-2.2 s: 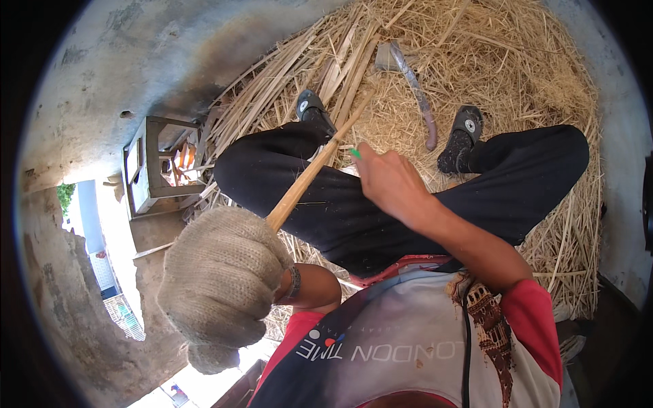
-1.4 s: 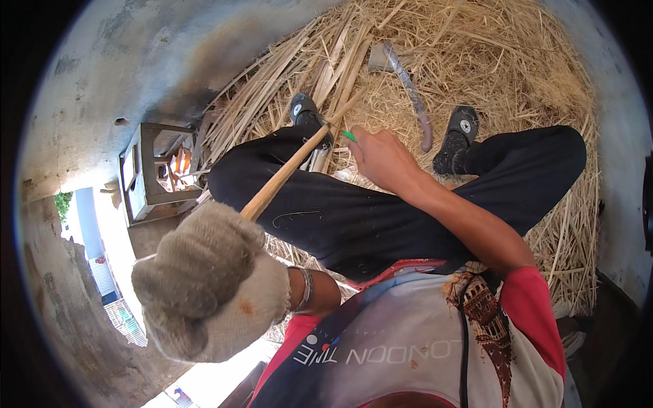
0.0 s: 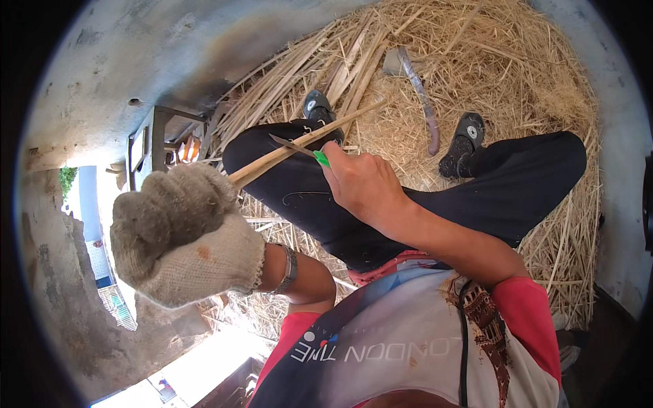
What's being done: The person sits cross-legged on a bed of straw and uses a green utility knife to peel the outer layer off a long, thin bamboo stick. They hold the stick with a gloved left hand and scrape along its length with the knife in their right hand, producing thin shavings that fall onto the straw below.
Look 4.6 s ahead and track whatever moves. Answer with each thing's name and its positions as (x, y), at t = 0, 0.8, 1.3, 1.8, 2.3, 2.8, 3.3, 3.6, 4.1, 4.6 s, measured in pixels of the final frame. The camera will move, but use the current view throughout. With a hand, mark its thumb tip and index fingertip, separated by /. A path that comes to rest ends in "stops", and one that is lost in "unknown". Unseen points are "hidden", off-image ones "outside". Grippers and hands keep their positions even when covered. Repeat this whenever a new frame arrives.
long thin bamboo stick: (293, 148) (336, 161) (324, 132) (326, 136) (342, 131) (322, 131) (338, 123) (323, 135) (333, 152) (331, 153)
green utility knife: (317, 156) (333, 143) (327, 150) (368, 135) (378, 123) (331, 147) (352, 122) (363, 110) (340, 178) (365, 155)
left hand: (130, 259)/(133, 205) (148, 227)/(175, 195) (145, 261)/(131, 191) (137, 250)/(138, 178) (127, 242)/(156, 184) (125, 250)/(133, 191) (134, 240)/(164, 206) (144, 283)/(138, 208) (197, 303)/(207, 255) (184, 294)/(167, 247)
right hand: (327, 166)/(337, 161) (345, 154)/(352, 151) (332, 166)/(345, 162) (371, 144)/(381, 144) (383, 134)/(387, 132) (343, 151)/(353, 152) (412, 132)/(415, 133) (364, 120)/(372, 126) (348, 192)/(362, 189) (364, 163)/(376, 166)

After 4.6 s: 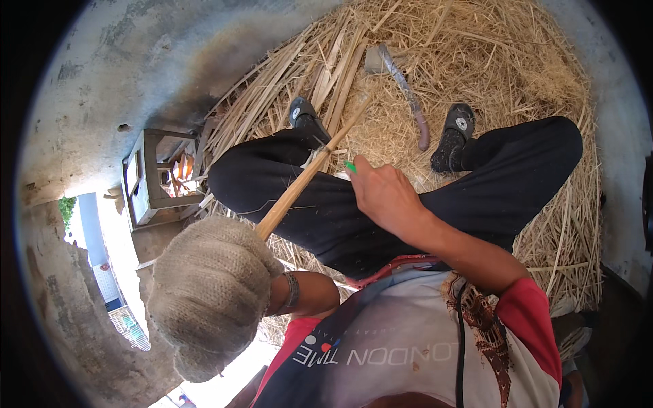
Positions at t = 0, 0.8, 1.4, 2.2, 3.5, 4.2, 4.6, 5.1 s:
long thin bamboo stick: (309, 171) (296, 171) (297, 174) (311, 165) (294, 147) (288, 156) (292, 153) (309, 173)
green utility knife: (348, 165) (329, 166) (324, 162) (352, 145) (331, 141) (334, 134) (378, 108) (328, 177)
left hand: (188, 319)/(166, 279) (174, 316)/(141, 272) (170, 274)/(198, 260) (173, 276)/(183, 243) (131, 268)/(155, 249) (146, 301)/(148, 255) (155, 300)/(132, 242) (180, 315)/(150, 272)
right hand: (348, 174)/(361, 174) (340, 171)/(351, 167) (329, 176)/(343, 170) (354, 152)/(365, 154) (337, 144)/(346, 140) (339, 140)/(348, 141) (378, 115)/(388, 120) (336, 189)/(351, 186)

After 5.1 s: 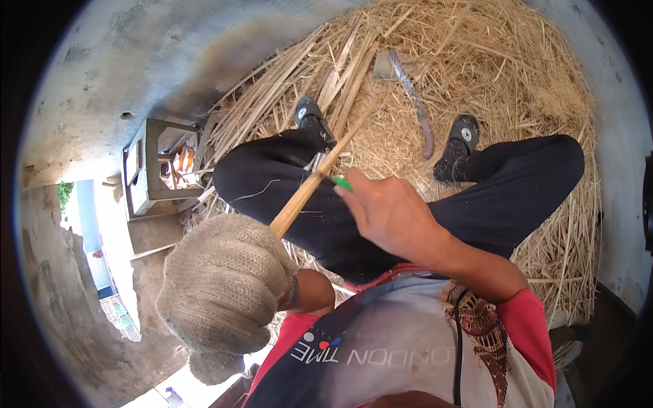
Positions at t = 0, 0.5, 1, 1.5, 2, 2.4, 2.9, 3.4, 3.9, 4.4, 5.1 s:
long thin bamboo stick: (317, 175) (317, 164) (316, 169) (329, 167) (324, 170) (318, 166) (306, 154) (304, 141) (299, 146) (300, 156) (300, 148)
green utility knife: (338, 181) (352, 164) (357, 160) (356, 161) (338, 177) (366, 147) (374, 125) (370, 124) (366, 120) (365, 124) hidden
left hand: (177, 314)/(146, 267) (195, 310)/(160, 268) (191, 310)/(169, 276) (195, 321)/(183, 282) (207, 349)/(235, 319) (169, 287)/(167, 256) (147, 272)/(170, 264) (131, 264)/(159, 260) (147, 286)/(129, 213) (139, 291)/(123, 249) (140, 293)/(123, 256)
right hand: (344, 194)/(360, 192) (357, 175)/(368, 172) (362, 171)/(372, 168) (360, 173)/(372, 172) (354, 175)/(365, 173) (371, 147)/(379, 147) (380, 130)/(387, 133) (370, 136)/(376, 139) (364, 123)/(375, 123) (366, 130)/(376, 132) (402, 134)/(410, 134)

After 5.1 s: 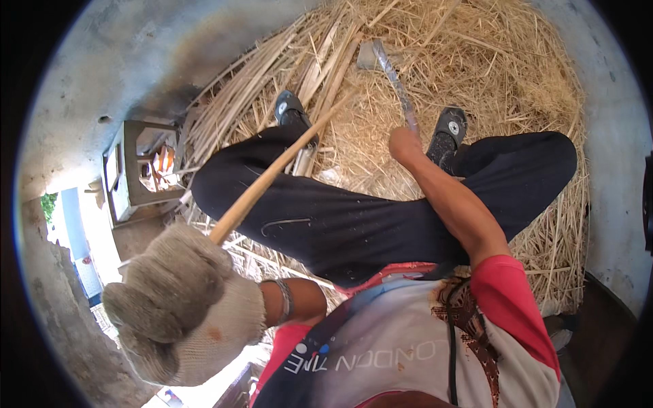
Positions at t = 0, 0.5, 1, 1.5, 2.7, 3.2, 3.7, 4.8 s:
long thin bamboo stick: (279, 165) (281, 168) (272, 173) (260, 167) (254, 159) (254, 152) (272, 166) (278, 201)
green utility knife: hidden hidden (338, 114) (361, 100) (335, 120) (291, 136) (291, 173) (295, 157)
left hand: (138, 337)/(114, 297) (155, 349)/(133, 287) (141, 342)/(124, 288) (114, 314)/(114, 274) (118, 310)/(105, 264) (100, 298)/(90, 251) (110, 305)/(137, 285) (126, 325)/(169, 299)
right hand: (384, 133)/(392, 132) (387, 123)/(393, 122) (337, 119)/(347, 120) (364, 109)/(369, 112) (352, 131)/(358, 130) (296, 147)/(306, 146) (291, 191)/(308, 187) (305, 174)/(320, 169)

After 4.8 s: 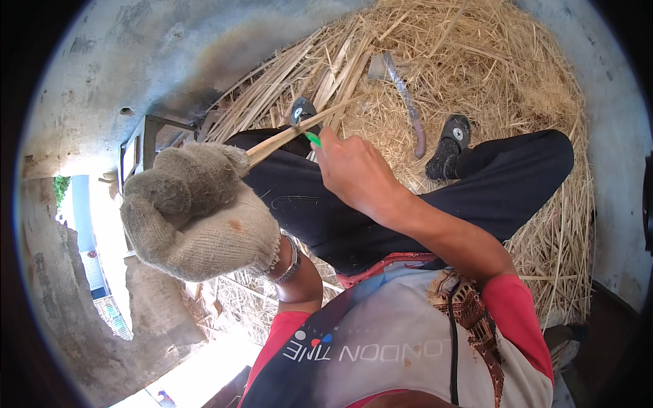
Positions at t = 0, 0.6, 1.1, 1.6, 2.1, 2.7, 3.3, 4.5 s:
long thin bamboo stick: (293, 132) (299, 134) (291, 129) (319, 131) (308, 131) (311, 135) (316, 129) (312, 125)
green utility knife: (309, 136) (345, 132) (301, 148) (354, 125) (346, 127) (336, 138) (312, 159) (328, 132)
left hand: (130, 220)/(180, 206) (142, 217)/(192, 212) (139, 219)/(173, 191) (163, 233)/(207, 227) (164, 266)/(168, 201) (172, 265)/(183, 204) (170, 260)/(182, 195) (148, 215)/(174, 181)
right hand: (317, 150)/(331, 149) (348, 134)/(357, 136) (316, 154)/(327, 147) (351, 134)/(359, 127) (344, 138)/(355, 136) (334, 153)/(345, 149) (325, 160)/(338, 158) (339, 136)/(347, 135)

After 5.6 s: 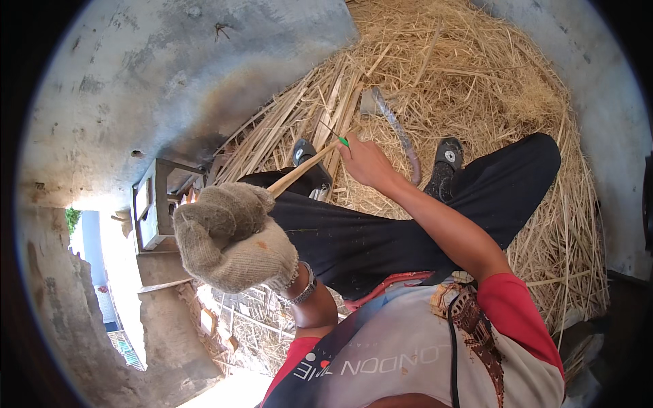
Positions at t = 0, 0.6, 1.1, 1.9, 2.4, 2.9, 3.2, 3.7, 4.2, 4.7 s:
long thin bamboo stick: (305, 166) (303, 160) (295, 149) (296, 170) (300, 186) (301, 194) (304, 197) (306, 184) (305, 177) (299, 179)
green utility knife: (342, 140) (353, 151) (369, 134) (351, 152) (334, 156) (310, 219) (324, 195) (331, 188) (340, 173) (328, 172)
left hand: (189, 229)/(222, 216) (187, 241)/(219, 228) (187, 231)/(208, 207) (154, 285)/(165, 241) (171, 295)/(174, 254) (200, 314)/(195, 280) (204, 302)/(211, 274) (208, 286)/(238, 282) (179, 304)/(192, 257) (180, 271)/(197, 250)
right hand: (342, 148)/(352, 149) (350, 159)/(357, 160) (386, 142)/(388, 140) (368, 159)/(374, 160) (343, 165)/(349, 166) (322, 218)/(334, 215) (335, 202)/(343, 198) (338, 192)/(347, 190) (341, 187)/(350, 184) (334, 178)/(343, 175)

